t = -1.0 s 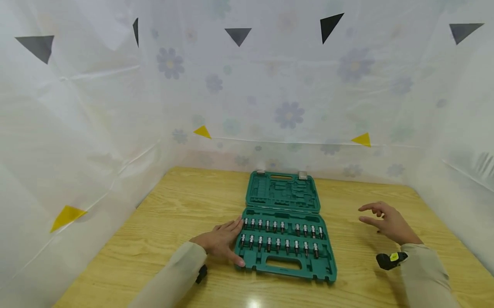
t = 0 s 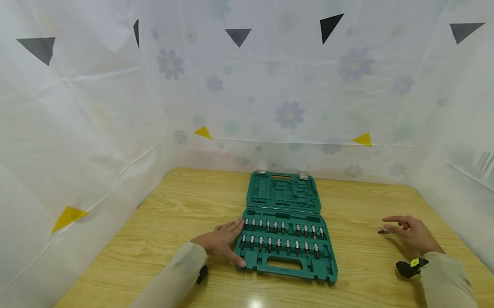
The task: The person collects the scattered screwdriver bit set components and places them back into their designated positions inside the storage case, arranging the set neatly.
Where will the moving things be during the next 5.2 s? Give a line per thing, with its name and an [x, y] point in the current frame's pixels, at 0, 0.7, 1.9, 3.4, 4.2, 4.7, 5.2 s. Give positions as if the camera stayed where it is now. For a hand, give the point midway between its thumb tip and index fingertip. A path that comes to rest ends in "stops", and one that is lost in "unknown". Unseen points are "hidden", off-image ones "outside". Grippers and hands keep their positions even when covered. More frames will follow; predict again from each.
silver socket bit with black tip: [384, 231] [383, 232] [384, 232] [372, 224] [341, 212] [324, 211] [313, 214]
right hand: [386, 222] [388, 228] [388, 232] [376, 224] [344, 213] [326, 211] [315, 215]

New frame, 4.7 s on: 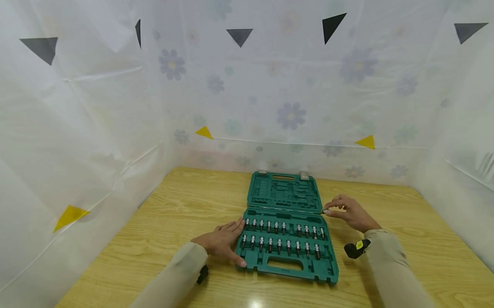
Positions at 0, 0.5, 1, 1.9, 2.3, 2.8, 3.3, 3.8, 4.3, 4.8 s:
silver socket bit with black tip: [325, 211] [314, 215] [302, 217] [293, 224] [292, 226] stops
right hand: [327, 211] [316, 215] [304, 218] [294, 224] stops

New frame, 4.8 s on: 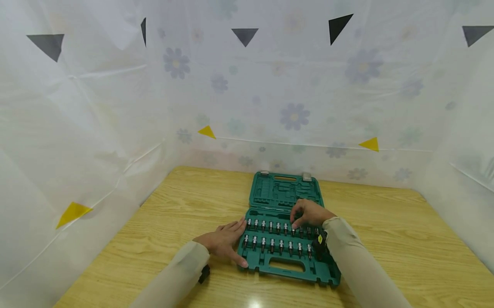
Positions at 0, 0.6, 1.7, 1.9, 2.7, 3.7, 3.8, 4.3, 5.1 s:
right hand: [294, 225] [294, 223] [294, 223] [294, 223] [312, 205] [328, 202] [328, 202] [327, 202] [323, 205]

